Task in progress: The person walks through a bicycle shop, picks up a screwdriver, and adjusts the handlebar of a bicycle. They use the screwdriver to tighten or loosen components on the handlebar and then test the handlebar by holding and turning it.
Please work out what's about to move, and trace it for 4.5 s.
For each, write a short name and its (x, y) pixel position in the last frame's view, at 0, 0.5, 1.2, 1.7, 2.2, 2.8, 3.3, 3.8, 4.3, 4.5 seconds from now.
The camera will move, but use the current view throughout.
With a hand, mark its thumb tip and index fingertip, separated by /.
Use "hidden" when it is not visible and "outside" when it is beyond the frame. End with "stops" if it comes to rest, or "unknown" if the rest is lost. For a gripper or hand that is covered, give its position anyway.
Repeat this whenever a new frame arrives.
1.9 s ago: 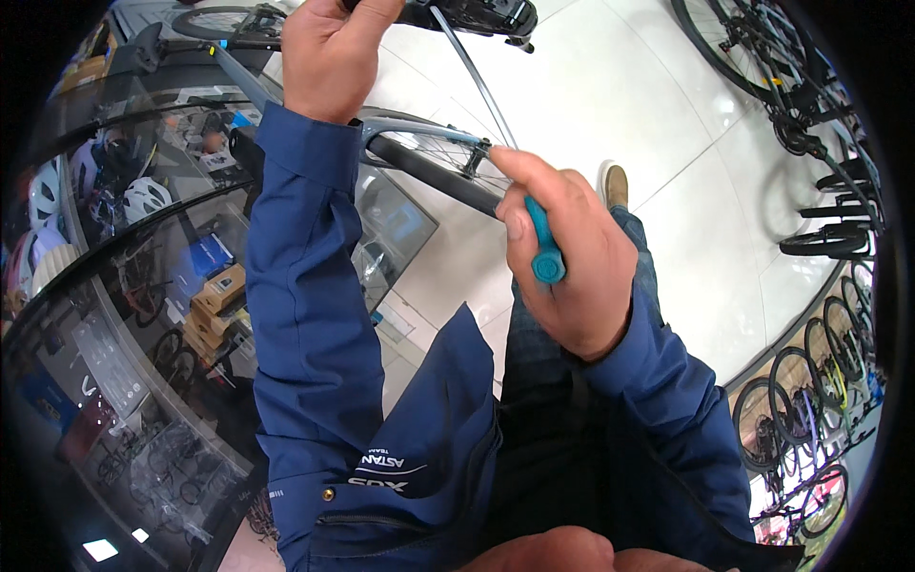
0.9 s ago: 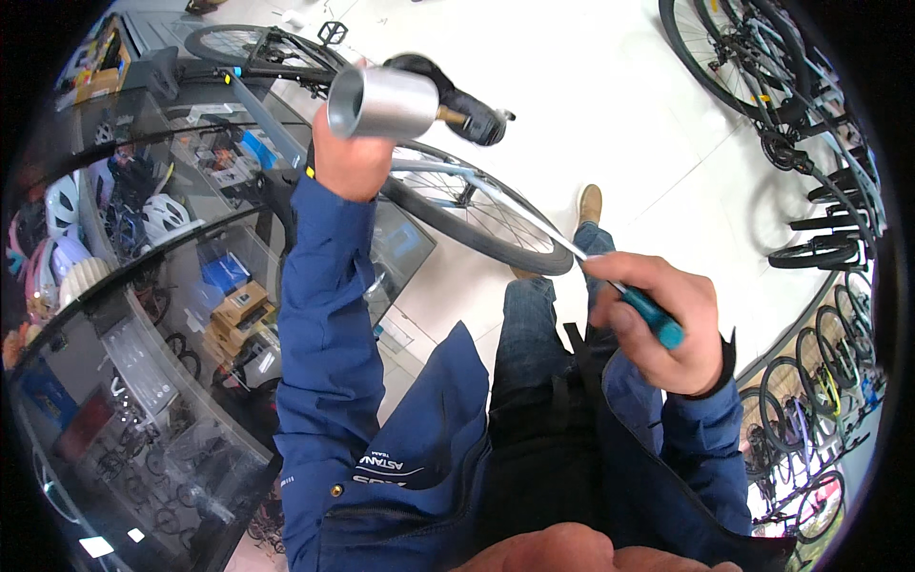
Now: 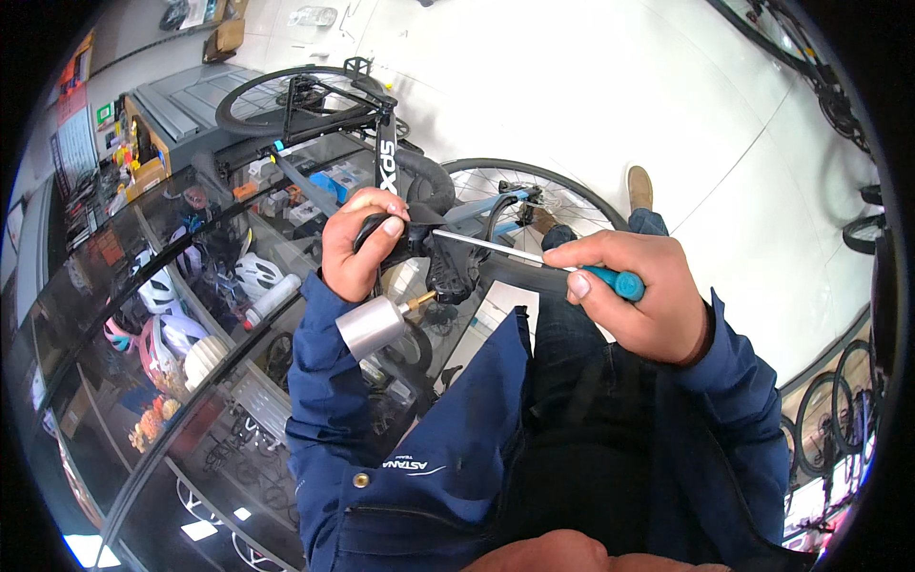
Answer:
teal T-handle hex key: (546, 260) (530, 253) (479, 277) (476, 268) (480, 281) (494, 292) (521, 251) (542, 222) (517, 195) (507, 209)
grey and black XDS road bicycle: (383, 193) (386, 191) (367, 196) (347, 198) (314, 214) (343, 222) (349, 241) (351, 254) (357, 263) (357, 264)
left hand: (396, 223)/(398, 230) (391, 236)/(388, 246) (403, 242)/(403, 247) (416, 233)/(405, 241) (345, 243)/(386, 244) (402, 187)/(405, 205) (404, 183)/(413, 198) (402, 176)/(412, 184) (399, 164)/(408, 178) (395, 166)/(405, 180)
right hand: (583, 278)/(560, 259) (569, 281)/(544, 255) (529, 315)/(500, 289) (494, 291)/(466, 279) (506, 321)/(478, 301) (510, 321)/(481, 315) (568, 285)/(551, 271) (525, 208)/(567, 62) (521, 219)/(509, 184) (562, 219)/(497, 223)

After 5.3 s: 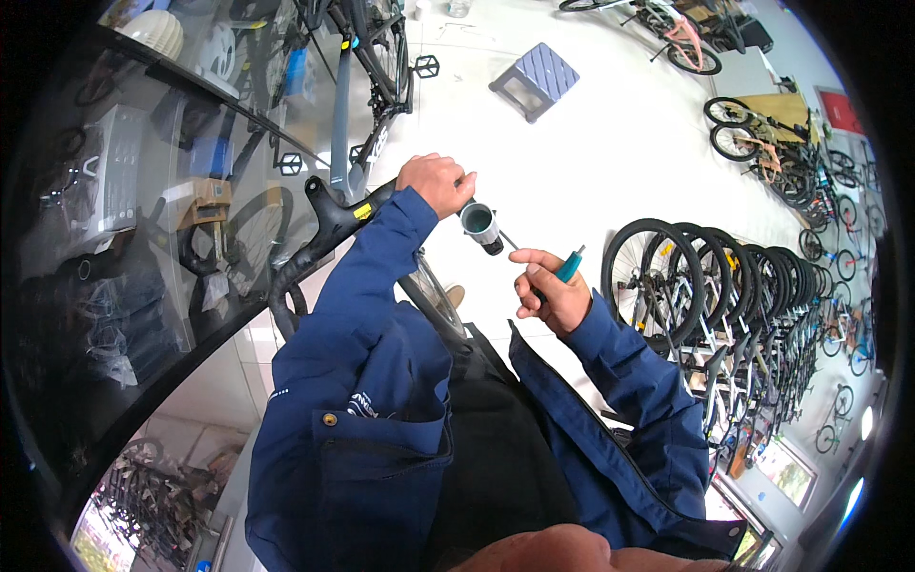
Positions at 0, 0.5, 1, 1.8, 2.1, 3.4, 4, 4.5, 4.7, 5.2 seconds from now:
teal T-handle hex key: (536, 263) (549, 310) (549, 310) (521, 292) (515, 296) (505, 288) (501, 294) (505, 283) (505, 284) (511, 288)
grey and black XDS road bicycle: (349, 169) (359, 177) (369, 162) (364, 120) (361, 123) (367, 133) stops
left hand: (472, 177)/(454, 182) (499, 205)/(482, 208) (510, 207)/(494, 208) (492, 184)/(478, 183) (489, 185)/(484, 183) (488, 215)/(483, 207) (490, 220)/(487, 206) (492, 234)/(479, 202) stops
right hand: (532, 267)/(512, 257) (552, 307)/(537, 294) (556, 308)/(543, 294) (519, 289)/(507, 275) (516, 296)/(504, 282) (506, 319)/(495, 301) (515, 302)/(510, 279) (500, 306)/(499, 284) (502, 310)/(499, 287) (506, 312)/(501, 293)

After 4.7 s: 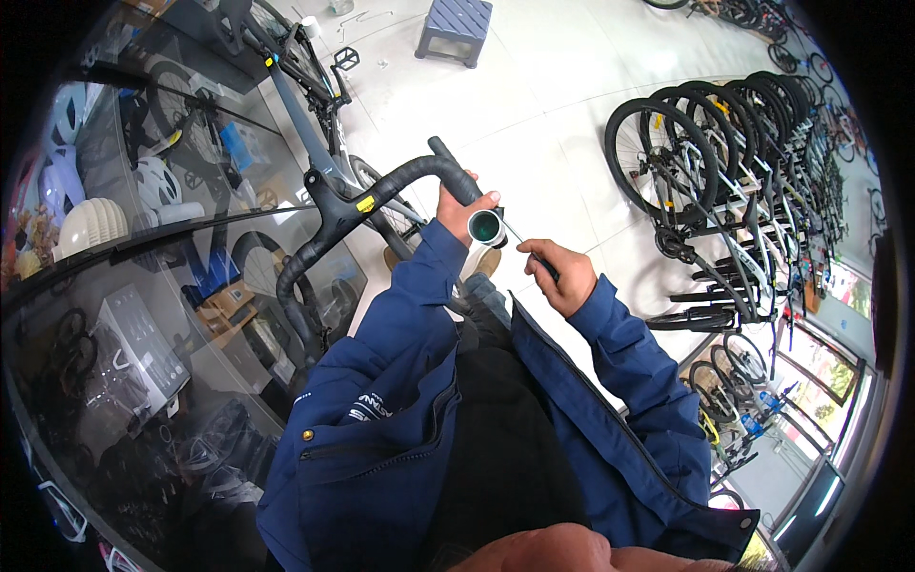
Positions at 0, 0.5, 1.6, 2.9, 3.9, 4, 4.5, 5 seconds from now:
teal T-handle hex key: (530, 250) (537, 250) (550, 234) stops
grey and black XDS road bicycle: (332, 169) (334, 163) (362, 149) (345, 158) (344, 156) (344, 155) (344, 158) (340, 162)
left hand: (492, 197)/(467, 175) (495, 196)/(471, 175) (470, 182)/(462, 175) (477, 187)/(460, 176) (488, 181)/(471, 172) (489, 182)/(471, 172) (500, 179)/(481, 171) (503, 180)/(483, 171)
right hand: (538, 264)/(525, 246) (542, 263)/(529, 249) (520, 265)/(517, 230) (476, 218)/(467, 223) (491, 213)/(483, 221) (493, 212)/(486, 219) (514, 208)/(494, 223) (519, 209)/(503, 206)

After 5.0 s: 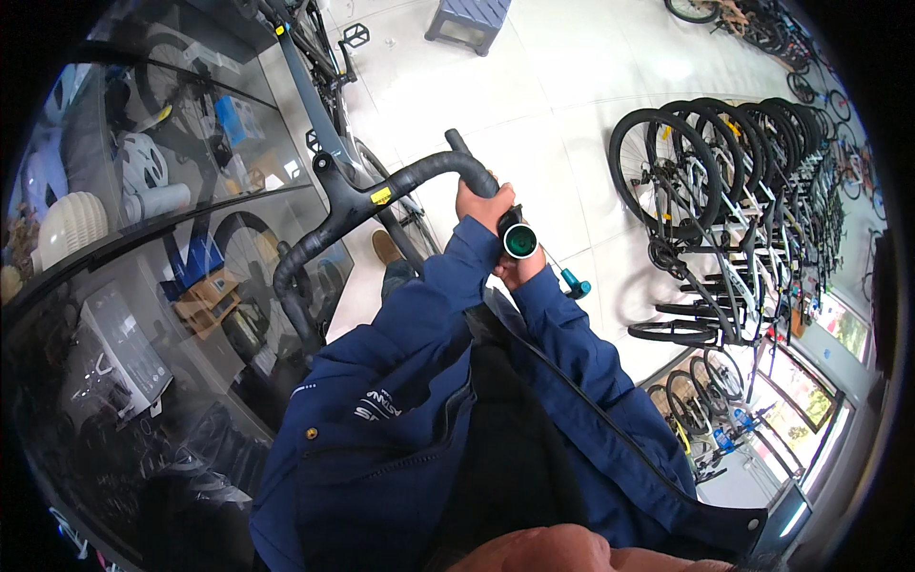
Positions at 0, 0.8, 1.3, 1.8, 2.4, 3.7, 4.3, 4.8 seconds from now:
teal T-handle hex key: (558, 267) (558, 267) (558, 267) (558, 267) (570, 261) (569, 266) (574, 276) (609, 298)
grey and black XDS road bicycle: (339, 152) (342, 151) (340, 152) (341, 146) (342, 149) (339, 150) (332, 146) (321, 137)
left hand: (508, 186)/(487, 174) (506, 189)/(487, 175) (508, 187)/(488, 177) (505, 185)/(488, 175) (503, 183)/(485, 171) (495, 181)/(478, 172) (492, 175)/(478, 169) (478, 169)/(463, 163)
right hand: (521, 218)/(504, 212) (522, 213)/(504, 217) (517, 218)/(503, 206) (525, 220)/(501, 219) (568, 269)/(571, 266) (554, 257)/(543, 271) (580, 239)/(564, 257) (614, 271)/(605, 285)

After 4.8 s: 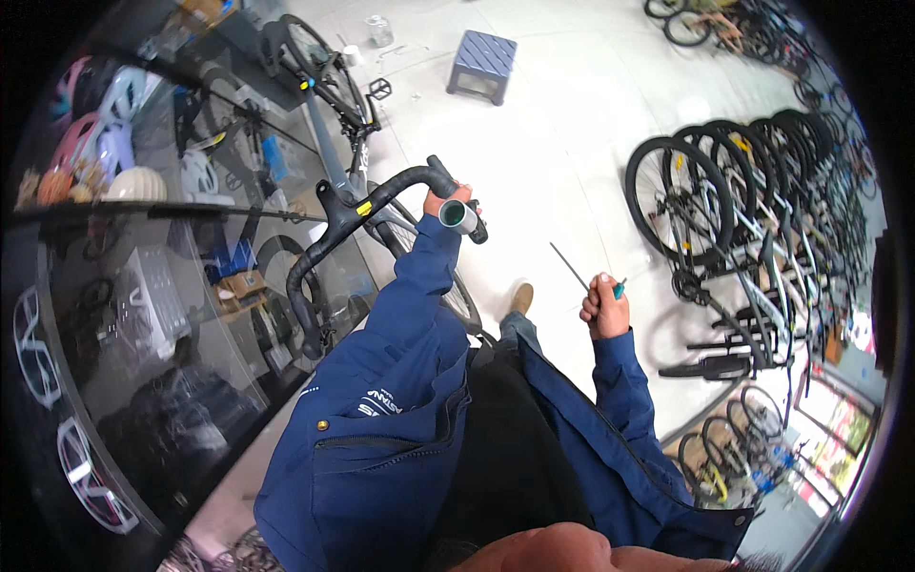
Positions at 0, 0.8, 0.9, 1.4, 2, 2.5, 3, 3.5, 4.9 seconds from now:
teal T-handle hex key: (586, 285) (669, 256) (663, 225) (614, 132) (519, 47) (456, 29) (371, 97) hidden hidden
grey and black XDS road bicycle: (346, 172) (352, 170) (351, 169) (355, 170) (356, 166) (358, 170) (358, 170) (356, 194) (389, 189)
left hand: (468, 187)/(455, 184) (451, 182)/(451, 181) (445, 183)/(447, 179) (424, 214)/(433, 205) (468, 325)/(460, 317) (503, 245)/(495, 253) (488, 207)/(505, 252) (458, 234)/(493, 271) (506, 256)/(524, 268)
right hand: (603, 272)/(596, 288) (664, 251)/(663, 256) (658, 220)/(657, 224) (608, 128)/(611, 135) (519, 53)/(522, 50) (466, 25)/(463, 21) (375, 99)/(373, 100) (352, 220)/(329, 236) (344, 294)/(326, 301)

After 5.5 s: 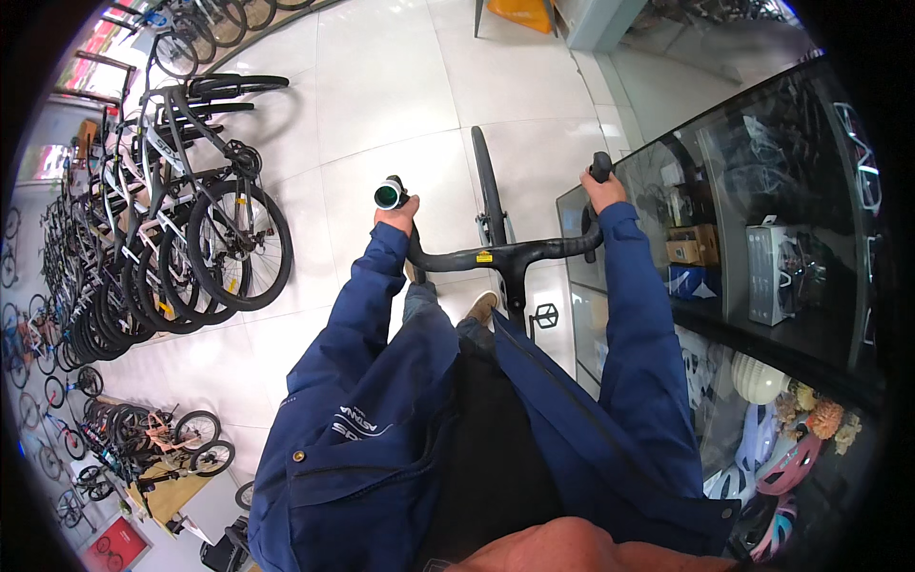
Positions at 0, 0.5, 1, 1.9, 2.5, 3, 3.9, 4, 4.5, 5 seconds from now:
right hand: (582, 174)/(591, 171) (587, 175)/(594, 171) (596, 180)/(618, 173) (526, 228)/(532, 237) stops

